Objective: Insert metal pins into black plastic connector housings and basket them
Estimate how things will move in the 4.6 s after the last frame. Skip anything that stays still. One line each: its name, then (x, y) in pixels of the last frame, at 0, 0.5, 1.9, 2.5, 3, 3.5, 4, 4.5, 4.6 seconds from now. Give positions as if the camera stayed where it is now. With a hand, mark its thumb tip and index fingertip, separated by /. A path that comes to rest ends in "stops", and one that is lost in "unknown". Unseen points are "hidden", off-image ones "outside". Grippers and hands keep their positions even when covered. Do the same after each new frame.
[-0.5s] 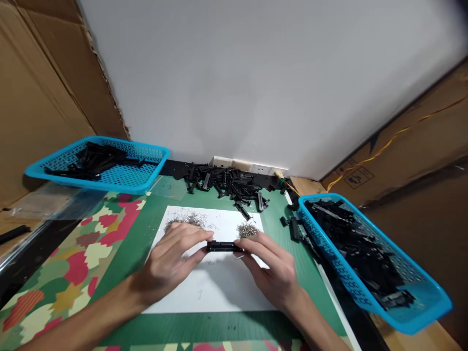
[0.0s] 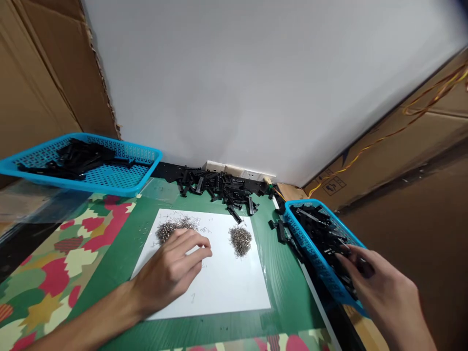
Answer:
black plastic connector housing: (234, 214) (234, 213) (190, 235) (189, 225) (188, 224) (195, 228) (202, 236) stops
thin metal pins: hidden hidden (197, 262) (197, 266) (197, 258) (197, 263) (204, 253) (198, 264) (197, 264)
left hand: (196, 253)/(211, 256) (195, 279)/(206, 286) (182, 233)/(184, 227) (189, 235)/(190, 241) (181, 232)/(188, 239) (188, 242)/(194, 245) (197, 251)/(199, 256) (194, 248)/(195, 258) (193, 246)/(194, 256)
right hand: (339, 251)/(342, 247) (240, 214)/(241, 217) (206, 259)/(203, 263) (207, 262)/(205, 266) (208, 256)/(204, 261) (202, 262)/(197, 267) (209, 247)/(205, 254) (206, 253)/(194, 256) (207, 254)/(191, 255)

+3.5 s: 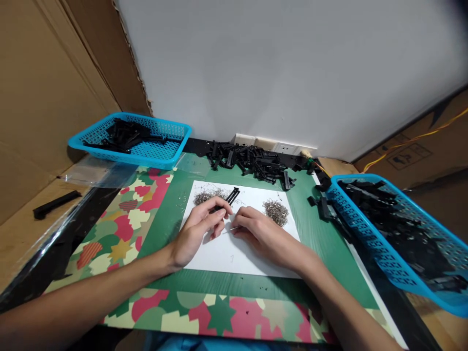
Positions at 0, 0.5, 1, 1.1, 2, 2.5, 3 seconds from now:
black plastic connector housing: (230, 198) (237, 206) (236, 205) (236, 205) (234, 207) (237, 209) (232, 203)
thin metal pins: (233, 229) (243, 219) (237, 229) (237, 229) (252, 231) (253, 240) (253, 234)
left hand: (226, 208)/(230, 213) (235, 218)/(236, 223) (232, 214)/(233, 224) (231, 212)/(231, 222) (236, 220)/(234, 229) (233, 215)/(231, 229) (230, 214)/(235, 224)
right hand: (238, 229)/(233, 233) (247, 214)/(244, 220) (245, 220)/(233, 221) (245, 221)/(231, 220) (238, 220)/(237, 224) (243, 226)/(233, 222) (239, 221)/(236, 222)

